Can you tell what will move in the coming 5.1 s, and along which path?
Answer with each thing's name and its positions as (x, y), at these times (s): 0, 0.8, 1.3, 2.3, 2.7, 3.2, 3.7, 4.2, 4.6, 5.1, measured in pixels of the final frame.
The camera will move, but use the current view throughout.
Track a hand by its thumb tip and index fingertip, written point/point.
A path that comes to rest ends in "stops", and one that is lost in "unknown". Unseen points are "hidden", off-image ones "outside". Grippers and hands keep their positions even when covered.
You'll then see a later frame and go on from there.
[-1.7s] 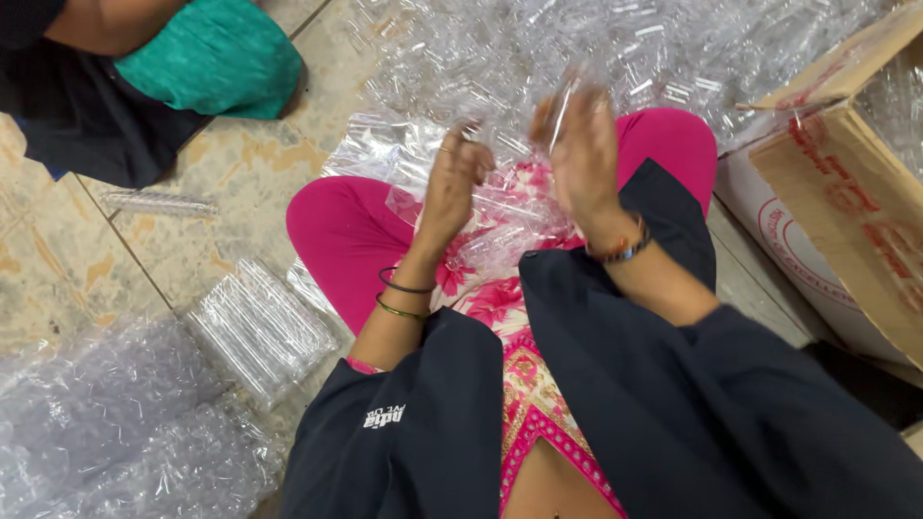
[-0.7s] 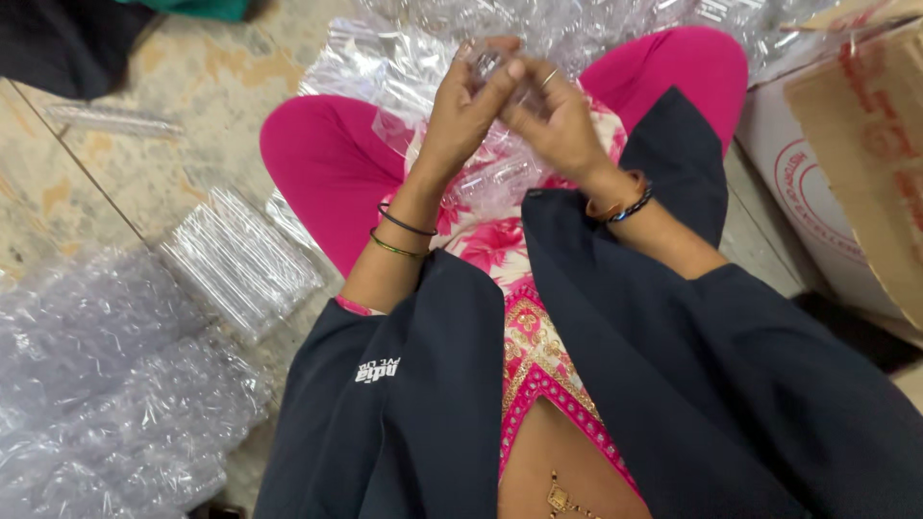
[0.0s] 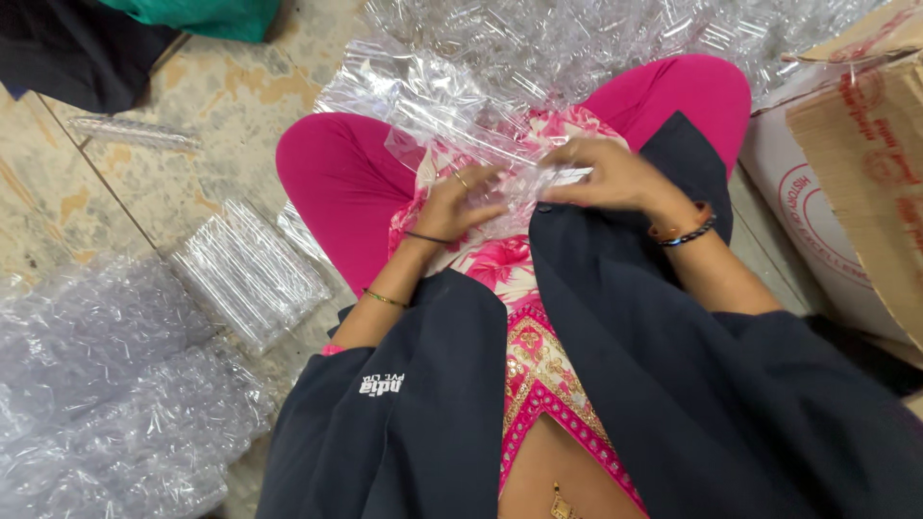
long stack of clear plastic cups: (516, 195) (519, 184) (497, 211) stops
short stack of clear plastic cups: hidden hidden (541, 62) (524, 60) (531, 113) (532, 100) (532, 95) (466, 94) (459, 69) (519, 106)
left hand: (505, 213)/(504, 162) (542, 188)/(541, 156) (535, 20)/(525, 19) (497, 53)/(490, 37) (532, 139)/(536, 95) (534, 101)/(528, 97) (543, 132)/(524, 62) (483, 95)/(466, 54) (496, 79)/(455, 45) (537, 150)/(509, 53)
right hand: (550, 199)/(544, 165) (524, 88)/(502, 43) (552, 89)/(552, 39) (533, 85)/(555, 27) (548, 129)/(537, 86) (560, 121)/(553, 87) (547, 45)/(549, 38) (559, 46)/outside (529, 99)/(539, 46) (530, 120)/(520, 74)

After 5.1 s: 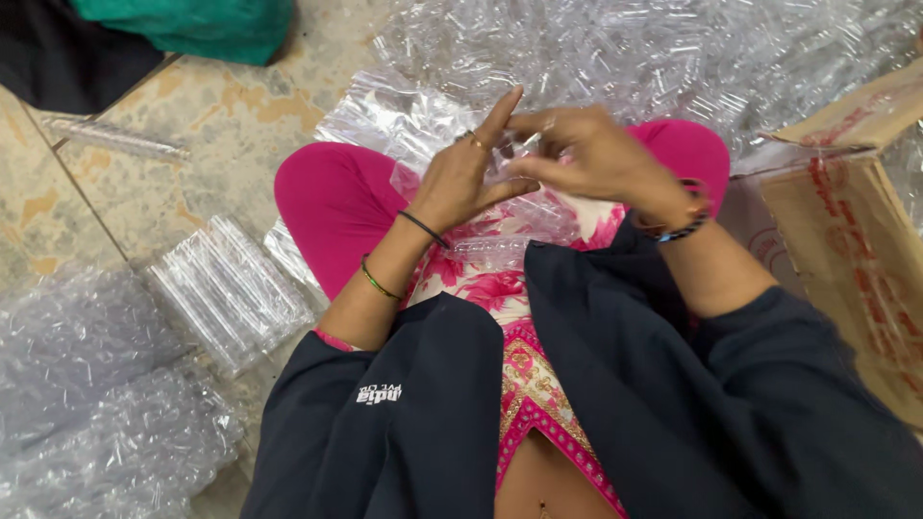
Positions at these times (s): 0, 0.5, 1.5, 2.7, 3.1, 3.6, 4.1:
short stack of clear plastic cups: (513, 150) (438, 139) (487, 137) (465, 144) (476, 133) (472, 119) (387, 158)
left hand: (527, 191)/(507, 101) (448, 131)/(430, 95) (510, 144)/(487, 106) (489, 149)/(453, 91) (494, 146)/(465, 82) (510, 133)/(477, 52) (414, 156)/(392, 125)
right hand: (523, 164)/(516, 122) (563, 37)/outside (555, 155)/(565, 110) (541, 143)/(568, 102) (559, 122)/(526, 131) (548, 107)/(550, 82) (515, 238)/(510, 209)

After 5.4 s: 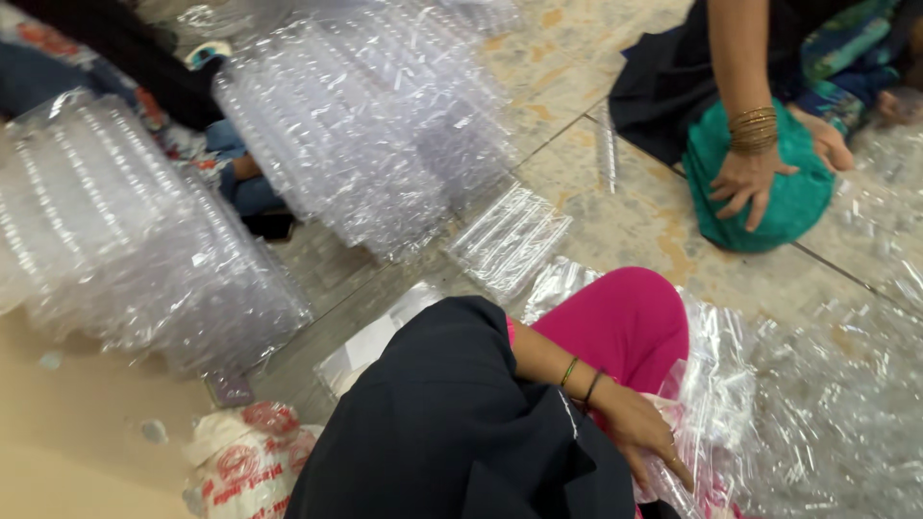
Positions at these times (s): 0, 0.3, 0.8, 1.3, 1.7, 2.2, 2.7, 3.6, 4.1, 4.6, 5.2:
long stack of clear plastic cups: (669, 487) outside (779, 505) (788, 507) (774, 480) (754, 444) (801, 450) (756, 471) outside (797, 471) (725, 421)
left hand: (642, 494)/(695, 493) (661, 508)/(717, 510) (695, 468)/(749, 455) (761, 515)/(844, 501) (727, 496)/(780, 468) (649, 399)/(680, 377) (685, 375)/(699, 376) (652, 441)/(680, 419) (758, 460)/(808, 434) (754, 456)/(807, 433) (643, 428)/(665, 387)
right hand: (748, 485)/(800, 488) outside outside (778, 500)/(817, 513) (771, 495)/(798, 501) outside outside (825, 504)/(825, 513) outside outside (782, 439)/(812, 441)

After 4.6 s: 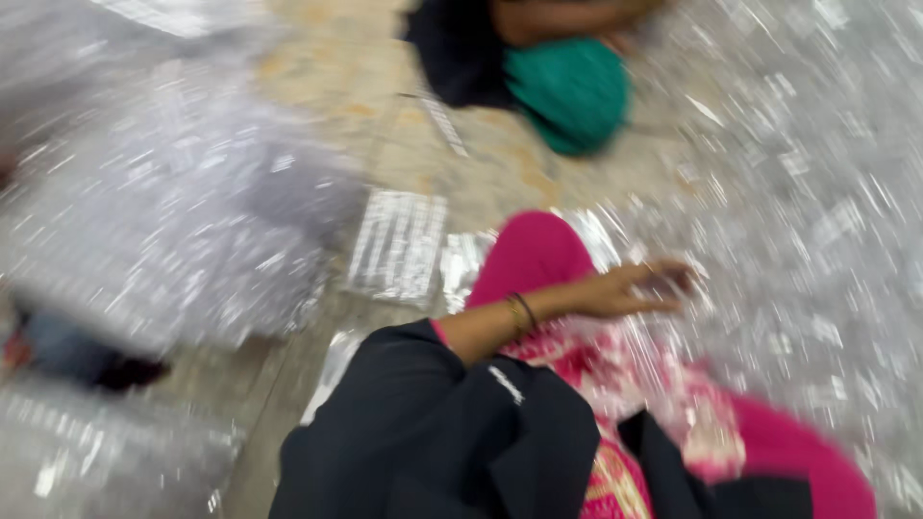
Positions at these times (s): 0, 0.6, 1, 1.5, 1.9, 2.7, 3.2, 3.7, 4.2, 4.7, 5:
long stack of clear plastic cups: (694, 309) (637, 296) (696, 317) (669, 312) (660, 312) (660, 317) (660, 318) (661, 320) (671, 310) (705, 325) (725, 323)
left hand: (670, 311)/(694, 270) (585, 338)/(585, 294) (632, 332)/(632, 299) (613, 332)/(614, 296) (603, 331)/(600, 299) (603, 336)/(603, 304) (604, 338)/(603, 303) (602, 340)/(605, 305) (601, 300)/(608, 282) (631, 265)/(635, 286) (640, 258)/(657, 275)
right hand: (884, 352)/outside (680, 287)/(699, 276) (773, 311)/(795, 307) (729, 305)/(756, 305) (719, 302)/(746, 302) (722, 317)/(748, 318) (720, 317)/(742, 316) (722, 323)/(746, 318) (747, 335)/(770, 320) (779, 350)/(828, 340) (749, 338)/(859, 352)

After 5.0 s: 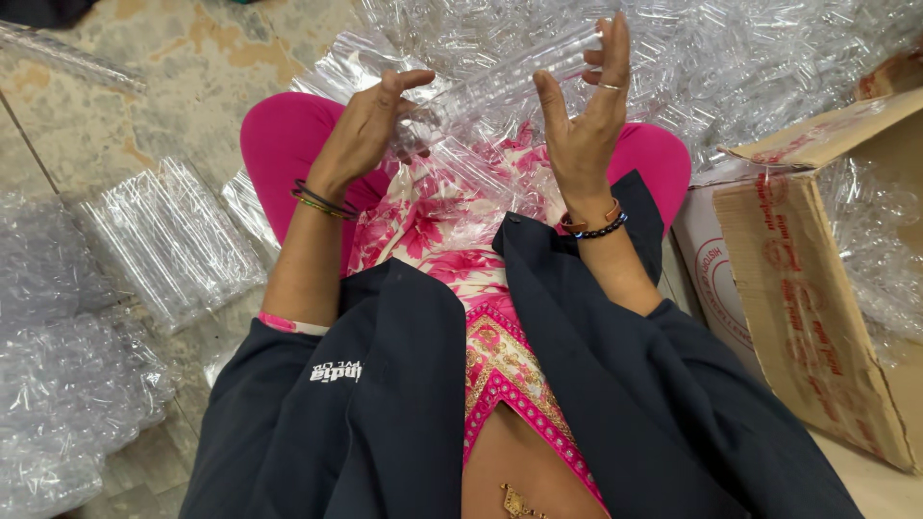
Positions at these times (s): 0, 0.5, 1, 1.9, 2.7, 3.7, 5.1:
long stack of clear plastic cups: (508, 81) (522, 58) (521, 70) (593, 134) (574, 202) hidden hidden
clear plastic sleeve: (479, 173) (479, 173) (479, 173) (445, 165) (453, 165) (458, 183) (465, 175)
left hand: (386, 74)/(428, 74) (383, 53)/(429, 47) (484, 88)/(476, 47) (472, 220)/(461, 205) (470, 230)/(512, 180) (449, 273)/(481, 256) (485, 118)/(494, 109)
right hand: (535, 79)/(618, 24) (496, 101)/(615, 24) (546, 92)/(649, 24) (522, 196)/(537, 166) (630, 241)/(636, 200) (558, 248)/(543, 231) (514, 114)/(546, 87)

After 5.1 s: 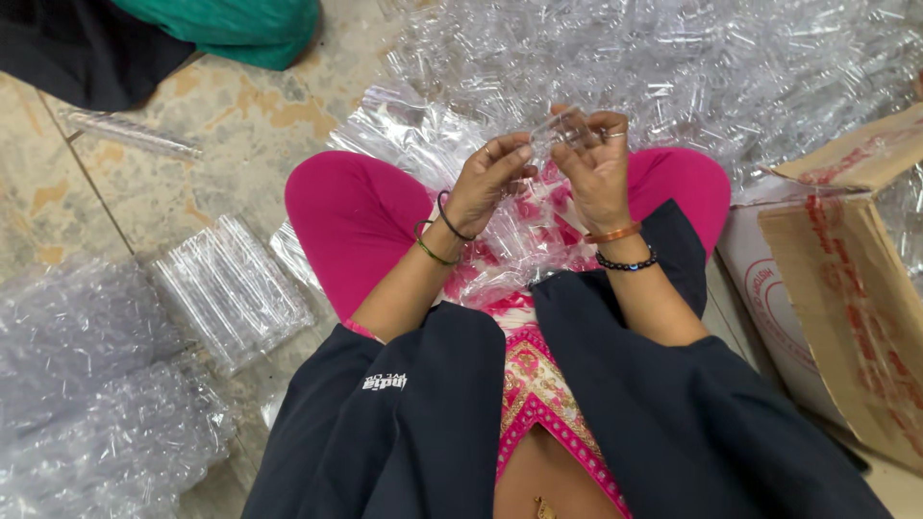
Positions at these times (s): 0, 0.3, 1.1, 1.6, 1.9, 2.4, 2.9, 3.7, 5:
short stack of clear plastic cups: (548, 138) (514, 160) (418, 139) (510, 198) (455, 145) (502, 139) (495, 158) (495, 139) (471, 129)
left hand: (523, 155)/(531, 143) (519, 179)/(511, 165) (457, 116)/(455, 97) (527, 218)/(524, 146) (470, 128)/(466, 119) (513, 138)/(504, 110) (514, 191)/(505, 110) (507, 156)/(493, 110) (499, 138)/(480, 108)
right hand: (553, 151)/(586, 122) (530, 167)/(556, 138) (675, 74)/(643, 89) (514, 189)/(509, 179) (563, 89)/(574, 57) (521, 180)/(530, 141) (548, 182)/(557, 141) (556, 159)/(545, 137) (517, 156)/(533, 133)

